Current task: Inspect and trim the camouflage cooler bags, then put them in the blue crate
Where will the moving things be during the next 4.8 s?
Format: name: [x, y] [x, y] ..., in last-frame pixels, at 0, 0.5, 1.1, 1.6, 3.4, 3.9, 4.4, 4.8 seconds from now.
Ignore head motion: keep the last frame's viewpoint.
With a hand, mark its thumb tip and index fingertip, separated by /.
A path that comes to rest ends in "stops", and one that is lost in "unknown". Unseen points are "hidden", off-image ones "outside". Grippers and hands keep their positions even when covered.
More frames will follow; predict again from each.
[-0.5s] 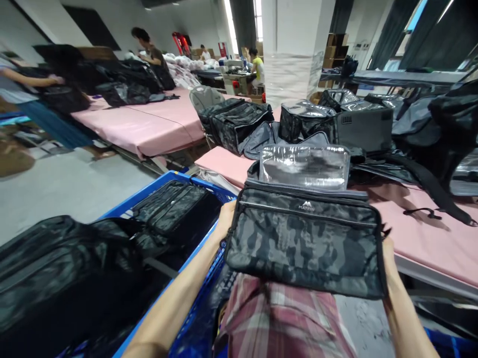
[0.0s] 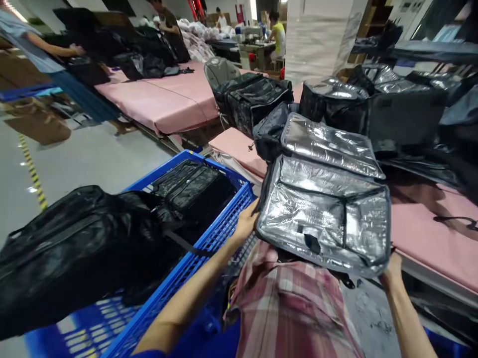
camouflage cooler bag with silver lining: [325, 207] [319, 211] [319, 211] [312, 211] [322, 213] [318, 212] [321, 225] [321, 224]
small black thread snips: hidden [410, 259] hidden hidden hidden [361, 194] [381, 208] [348, 187]
left hand: [260, 210]/[262, 201] [273, 231]/[273, 227] [307, 252]/[301, 254] [306, 254]/[303, 253] [248, 231]/[248, 233] [306, 182]/[310, 176] [325, 186]/[323, 191] [323, 187]/[323, 189]

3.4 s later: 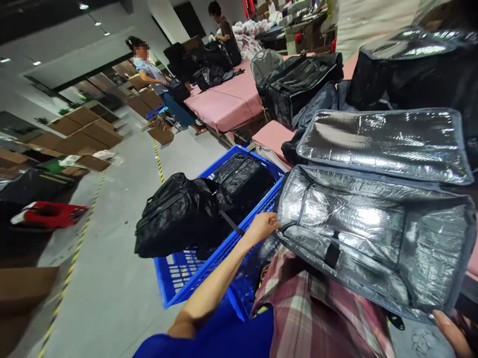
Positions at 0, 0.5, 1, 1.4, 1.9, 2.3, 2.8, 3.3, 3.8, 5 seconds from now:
camouflage cooler bag with silver lining: [370, 219] [363, 217] [366, 233] stops
small black thread snips: hidden [441, 200] outside [417, 190] [405, 188] [400, 190] [396, 188] [414, 195] stops
left hand: [279, 224]/[279, 226] [349, 179]/[355, 171] [377, 185]/[372, 191] [373, 185]/[373, 189] [377, 185]/[375, 188] [375, 184]/[374, 188] [374, 184]/[375, 188] [374, 184]/[374, 187] [395, 195]/[386, 195] [382, 192]/[387, 196]

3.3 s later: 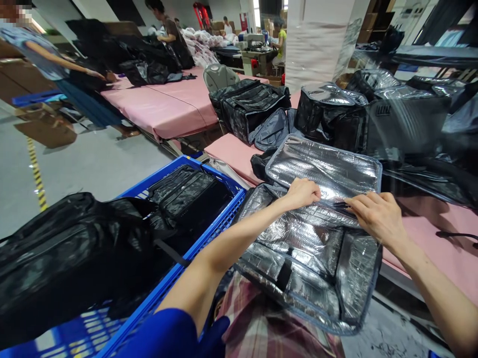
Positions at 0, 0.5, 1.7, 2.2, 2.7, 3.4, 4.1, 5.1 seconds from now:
small black thread snips: [341, 205] [340, 206] [340, 205] [339, 205] [328, 199] hidden hidden [303, 192]
left hand: [316, 197]/[317, 199] [330, 206]/[324, 206] [322, 204]/[325, 207] [321, 213]/[321, 215] [308, 204]/[304, 201] [306, 205]/[307, 209] [294, 193]/[295, 190] [293, 188]/[293, 192]
right hand: [349, 206]/[348, 202] [352, 204]/[345, 201] [349, 205]/[345, 200] [350, 206]/[348, 205] [335, 198]/[334, 194] [330, 201]/[321, 198] [329, 198]/[323, 195] [309, 190]/[309, 189]

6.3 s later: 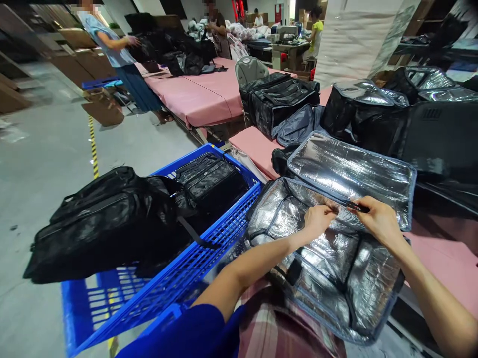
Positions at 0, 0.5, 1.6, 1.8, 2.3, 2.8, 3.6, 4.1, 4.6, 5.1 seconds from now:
camouflage cooler bag with silver lining: [330, 241] [333, 243] [334, 242] [337, 255] [330, 247] [331, 247] [331, 245] [330, 247] stops
small black thread snips: [358, 208] hidden [360, 223] [357, 226] [348, 233] [353, 217] [349, 216] [367, 229] [371, 230] [372, 229]
left hand: [336, 217]/[333, 218] [332, 228]/[330, 232] [327, 191]/[327, 205] [325, 208]/[324, 220] [341, 218]/[335, 226] [336, 219]/[334, 225] [336, 218]/[334, 225] [333, 218]/[331, 227] [342, 223]/[340, 228] [344, 219]/[346, 225]
right hand: [354, 206]/[352, 203] [368, 214]/[357, 208] [369, 221]/[358, 213] [370, 239]/[357, 231] [370, 240]/[355, 231] [357, 217]/[358, 213] [355, 218]/[353, 213] [375, 229]/[374, 225] [377, 236]/[375, 230] [369, 230]/[366, 225]

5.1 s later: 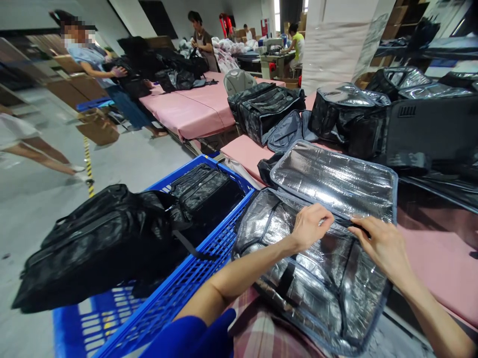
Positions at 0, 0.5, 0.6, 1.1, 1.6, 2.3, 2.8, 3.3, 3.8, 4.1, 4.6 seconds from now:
small black thread snips: [356, 226] [347, 223] [346, 221] [331, 217] [331, 216] [332, 215] [332, 217] [312, 203] [317, 206] [313, 204] [311, 203]
left hand: [329, 218]/[332, 224] [316, 216]/[315, 225] [315, 210]/[314, 218] [315, 211]/[312, 215] [320, 212]/[317, 215] [320, 212]/[318, 218] [314, 227]/[311, 233] [298, 201]/[298, 208] [303, 206]/[302, 204] stops
right hand: [352, 226]/[351, 222] [351, 225]/[350, 220] [347, 222]/[347, 217] [335, 218]/[337, 214] [336, 219]/[337, 215] [339, 216]/[337, 212] [338, 217]/[337, 214] [319, 203]/[319, 201] [323, 206]/[323, 203] [320, 204]/[319, 201] [317, 203]/[318, 201]

